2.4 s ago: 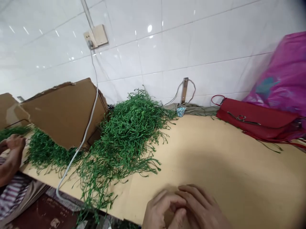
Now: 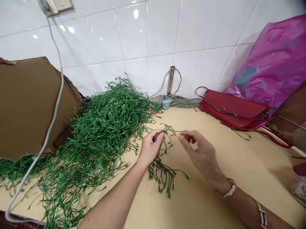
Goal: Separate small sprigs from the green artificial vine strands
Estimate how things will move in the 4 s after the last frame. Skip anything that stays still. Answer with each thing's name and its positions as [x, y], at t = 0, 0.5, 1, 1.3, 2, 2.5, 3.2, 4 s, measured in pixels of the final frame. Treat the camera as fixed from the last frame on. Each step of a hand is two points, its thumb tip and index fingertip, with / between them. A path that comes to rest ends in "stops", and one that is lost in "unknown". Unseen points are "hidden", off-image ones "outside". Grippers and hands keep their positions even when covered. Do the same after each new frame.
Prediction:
bunch of green artificial vine strands: [162, 162] [163, 168] [162, 171] [161, 175] [162, 177] [161, 182] [165, 179] [165, 176]
small green sprig: hidden hidden [178, 146] [191, 135] [179, 139] hidden hidden [193, 135]
left hand: [165, 133]/[166, 135] [173, 139]/[173, 146] [172, 140]/[171, 148] [173, 140]/[173, 148] [176, 140]/[175, 147] [172, 137]/[173, 145] [176, 144]/[173, 150] [172, 138]/[171, 140]
right hand: [180, 138]/[180, 134] [179, 139]/[176, 132] [177, 146]/[176, 148] [195, 133]/[194, 134] [180, 138]/[181, 140] [196, 128]/[194, 124] [177, 145]/[174, 144] [177, 139]/[177, 140]

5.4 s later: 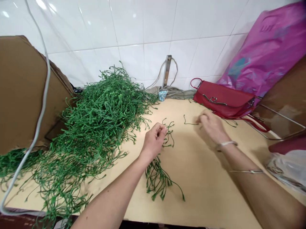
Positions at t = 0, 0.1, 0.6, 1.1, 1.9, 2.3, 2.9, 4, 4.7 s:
bunch of green artificial vine strands: [159, 167] [158, 166] [160, 162] [160, 162] [163, 162] [163, 162] [161, 160] [161, 160] [182, 161]
small green forked sprig: hidden hidden hidden hidden hidden [173, 127] [190, 123] stops
left hand: [168, 128]/[166, 134] [168, 127]/[166, 133] [169, 127]/[167, 131] [170, 130]/[167, 134] [168, 126]/[167, 131] [168, 129]/[166, 133] [167, 124]/[165, 127] [169, 128]/[164, 129] [173, 133]/[171, 130]
right hand: [197, 119]/[196, 122] [201, 118]/[197, 117] [174, 129]/[170, 130] [177, 130]/[176, 130] [173, 126]/[169, 119] [175, 129]/[172, 127] [170, 130]/[166, 126] [166, 140]/[162, 132] [175, 127]/[176, 129]

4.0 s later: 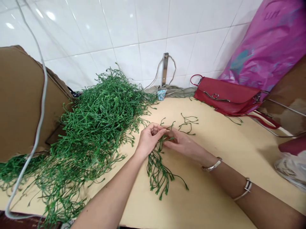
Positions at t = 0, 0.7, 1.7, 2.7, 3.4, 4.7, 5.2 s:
bunch of green artificial vine strands: [159, 163] [182, 164] [172, 152] [176, 153] [178, 158] [170, 161] [174, 152]
left hand: [167, 130]/[163, 130] [171, 134]/[170, 131] [170, 133]/[168, 135] [171, 132]/[170, 136] [170, 130]/[168, 136] [166, 133]/[167, 138] [164, 128]/[166, 133]
right hand: [164, 142]/[160, 134] [173, 129]/[175, 129] [172, 131]/[170, 131] [173, 134]/[172, 135] [174, 126]/[169, 129] [177, 129]/[176, 131] [180, 118]/[175, 119]

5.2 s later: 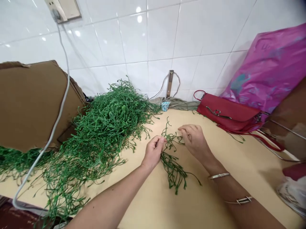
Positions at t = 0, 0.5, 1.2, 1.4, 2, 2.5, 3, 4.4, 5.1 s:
bunch of green artificial vine strands: [172, 162] [175, 162] [176, 165] [176, 168] [175, 163] [176, 162] [178, 166] [173, 168] [177, 171]
left hand: [165, 137]/[166, 143] [170, 141]/[167, 146] [169, 142]/[168, 147] [171, 144]/[169, 151] [166, 139]/[166, 148] [169, 141]/[165, 143] [168, 139]/[165, 145] [172, 136]/[166, 141] [172, 137]/[170, 143]
right hand: [180, 130]/[176, 130] [171, 141]/[173, 143] [173, 142]/[171, 144] [174, 143]/[171, 146] [181, 132]/[177, 128] [167, 143]/[165, 145] [174, 139]/[173, 144] [173, 137]/[169, 137] [174, 138]/[173, 141]

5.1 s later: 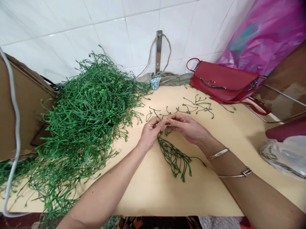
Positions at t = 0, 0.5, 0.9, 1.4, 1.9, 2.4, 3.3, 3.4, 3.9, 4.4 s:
bunch of green artificial vine strands: [173, 153] [176, 149] [179, 146] [179, 144] [176, 141] [175, 142] [178, 138] [179, 138] [167, 137] [165, 138]
left hand: [166, 120]/[163, 126] [169, 123]/[164, 126] [169, 123]/[164, 130] [172, 123]/[169, 129] [164, 118]/[166, 119] [160, 117]/[158, 126] [161, 115]/[162, 109] [169, 121]/[163, 113] [164, 122]/[162, 119] [166, 121]/[163, 122]
right hand: [168, 121]/[166, 123] [170, 123]/[167, 123] [169, 123]/[169, 128] [180, 112]/[176, 107] [164, 123]/[161, 125] [161, 127]/[165, 134] [161, 124]/[161, 123] [164, 119]/[167, 121] [166, 120]/[165, 121] [170, 119]/[170, 119]

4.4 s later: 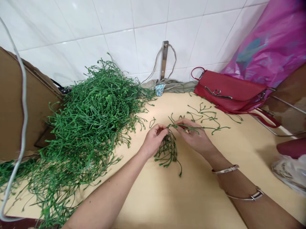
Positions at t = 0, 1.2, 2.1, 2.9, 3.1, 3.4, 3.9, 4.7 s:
bunch of green artificial vine strands: [168, 146] [166, 149] [167, 149] [160, 144] [161, 147] [163, 153] [161, 148] [161, 152]
left hand: [170, 129]/[167, 129] [175, 134]/[165, 133] [173, 130]/[162, 133] [168, 125]/[165, 130] [169, 125]/[165, 130] [169, 125]/[170, 133] [165, 123]/[170, 128] [160, 121]/[159, 132]
right hand: [174, 127]/[174, 127] [170, 131]/[173, 130] [184, 118]/[182, 112] [171, 132]/[171, 133] [172, 136]/[172, 137] [183, 130]/[182, 130] [172, 127]/[168, 125] [192, 121]/[192, 119]

